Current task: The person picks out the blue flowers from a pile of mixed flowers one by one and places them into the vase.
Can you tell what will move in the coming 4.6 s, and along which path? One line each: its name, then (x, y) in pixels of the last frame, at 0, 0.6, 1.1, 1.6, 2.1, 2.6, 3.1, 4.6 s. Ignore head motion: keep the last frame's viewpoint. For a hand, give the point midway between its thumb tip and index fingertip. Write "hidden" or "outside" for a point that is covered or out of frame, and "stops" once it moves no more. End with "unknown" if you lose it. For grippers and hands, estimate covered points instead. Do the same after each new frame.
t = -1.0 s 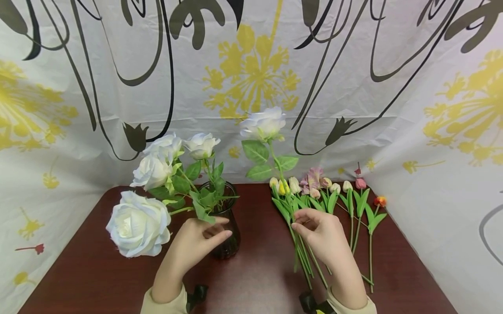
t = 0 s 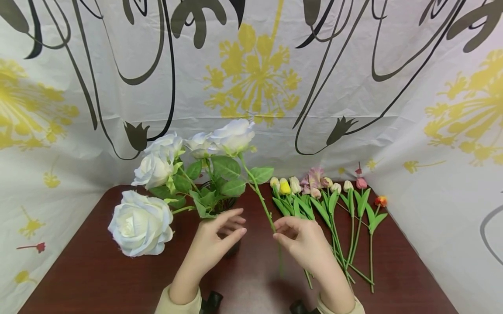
pale blue rose with leafy stem: (251, 177) (233, 181) (221, 184) (219, 186) (220, 186) (209, 185) (198, 183) (146, 184)
dark glass vase with roses: (222, 211) (222, 211) (222, 211) (222, 211) (222, 211) (222, 211) (222, 211) (223, 222)
left hand: (250, 221) (250, 218) (249, 220) (246, 219) (243, 218) (234, 216) (229, 214) (190, 210)
right hand: (278, 234) (266, 240) (259, 245) (254, 247) (252, 247) (254, 242) (247, 230) (235, 230)

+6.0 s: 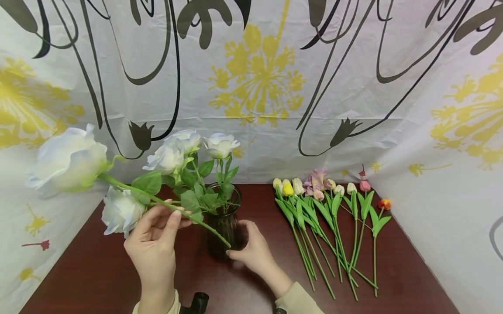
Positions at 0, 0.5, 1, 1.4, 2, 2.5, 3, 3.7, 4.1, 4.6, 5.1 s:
pale blue rose with leafy stem: (126, 187) (114, 193) (107, 196) (103, 196) (92, 199) (84, 204) (82, 208) (85, 208) (90, 208) (99, 205) (116, 201)
left hand: (181, 208) (174, 207) (169, 206) (165, 205) (159, 206) (152, 206) (149, 206) (153, 206) (160, 205) (166, 203) (176, 202)

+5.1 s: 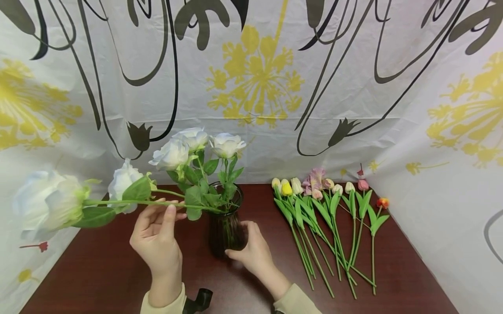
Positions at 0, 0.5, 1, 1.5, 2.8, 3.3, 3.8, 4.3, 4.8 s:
pale blue rose with leafy stem: (115, 202) (131, 197) (142, 194) (154, 193) (150, 199) (173, 199) (181, 196) (183, 198) (183, 203)
left hand: (175, 202) (184, 202) (191, 201) (198, 203) (182, 201) (194, 200) stops

